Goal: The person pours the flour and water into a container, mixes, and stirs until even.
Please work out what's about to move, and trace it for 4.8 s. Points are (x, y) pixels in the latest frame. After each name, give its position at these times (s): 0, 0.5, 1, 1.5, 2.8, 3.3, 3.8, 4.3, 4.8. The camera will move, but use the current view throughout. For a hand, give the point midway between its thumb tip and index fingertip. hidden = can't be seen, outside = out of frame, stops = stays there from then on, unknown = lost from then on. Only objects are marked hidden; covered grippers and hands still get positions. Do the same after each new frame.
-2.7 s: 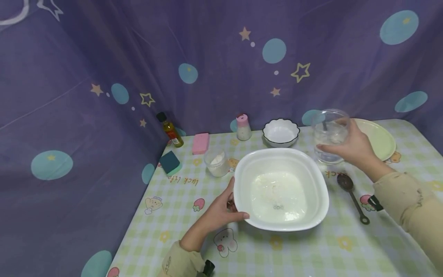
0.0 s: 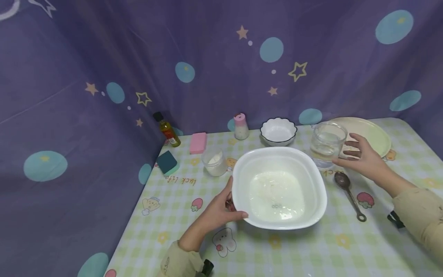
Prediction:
brown long-handled spoon: (350, 195) (350, 195) (350, 195) (348, 194) (345, 192) (347, 189) (358, 167) (343, 153) (313, 159)
right hand: (337, 145) (348, 163) (352, 186) (351, 203) (355, 210) (362, 201) (377, 178) (366, 156) (328, 158)

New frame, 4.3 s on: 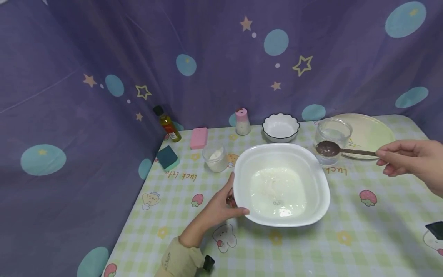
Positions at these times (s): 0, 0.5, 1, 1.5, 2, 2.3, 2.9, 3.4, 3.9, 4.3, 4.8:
brown long-handled spoon: (348, 151) (318, 156) (297, 169) (282, 170) (290, 167) (302, 174) (285, 190) (274, 179) (289, 170) (304, 180) (285, 191)
right hand: (373, 154) (333, 155) (304, 162) (284, 163) (290, 161) (299, 166) (286, 179) (276, 170) (290, 165) (302, 172) (285, 183)

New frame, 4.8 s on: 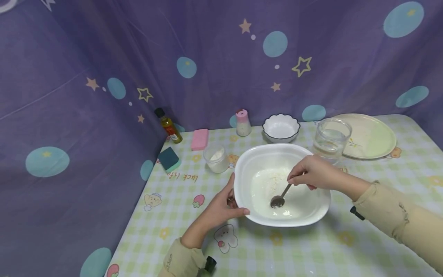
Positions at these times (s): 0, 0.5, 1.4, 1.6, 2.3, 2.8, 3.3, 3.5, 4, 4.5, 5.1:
brown long-handled spoon: (285, 191) (276, 179) (301, 185) (291, 188) (275, 174) (288, 168) (304, 182) (300, 189) (278, 187) (282, 174) (297, 176)
right hand: (285, 183) (276, 175) (298, 178) (291, 181) (275, 172) (287, 167) (301, 176) (298, 183) (278, 182) (281, 170) (295, 171)

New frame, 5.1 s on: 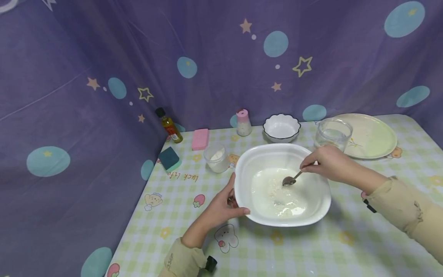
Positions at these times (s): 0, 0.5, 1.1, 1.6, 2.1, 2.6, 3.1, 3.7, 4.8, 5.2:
brown long-handled spoon: (298, 175) (288, 186) (280, 179) (283, 172) (297, 173) (290, 180) (280, 172) (300, 169) (286, 191) (276, 187)
right hand: (296, 171) (288, 180) (279, 174) (285, 166) (297, 168) (292, 175) (281, 168) (298, 167) (287, 183) (278, 179)

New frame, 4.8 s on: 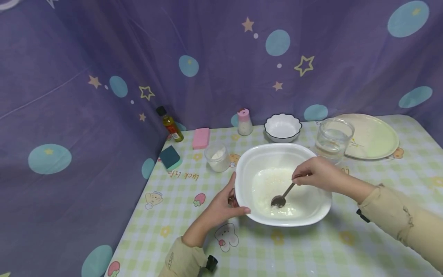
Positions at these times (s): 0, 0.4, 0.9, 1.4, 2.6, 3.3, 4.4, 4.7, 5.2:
brown long-handled spoon: (287, 191) (277, 186) (276, 175) (291, 169) (284, 186) (283, 172) (286, 187) (274, 184) (275, 171)
right hand: (288, 183) (279, 178) (278, 171) (292, 167) (286, 181) (285, 171) (287, 183) (276, 181) (275, 170)

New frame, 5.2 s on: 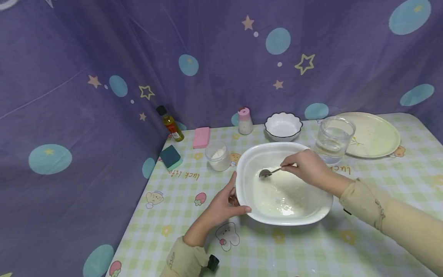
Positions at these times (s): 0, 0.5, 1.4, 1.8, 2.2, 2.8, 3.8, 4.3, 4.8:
brown long-handled spoon: (276, 170) (293, 166) (297, 195) (278, 193) (274, 176) (296, 169) (280, 174) (298, 168) (306, 188)
right hand: (276, 169) (294, 165) (298, 189) (279, 187) (276, 175) (296, 169) (284, 174) (299, 167) (307, 183)

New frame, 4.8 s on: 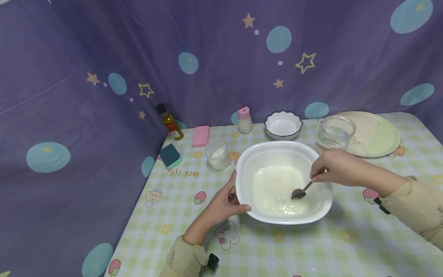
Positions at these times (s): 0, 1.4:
brown long-handled spoon: (307, 187) (285, 168)
right hand: (307, 183) (287, 167)

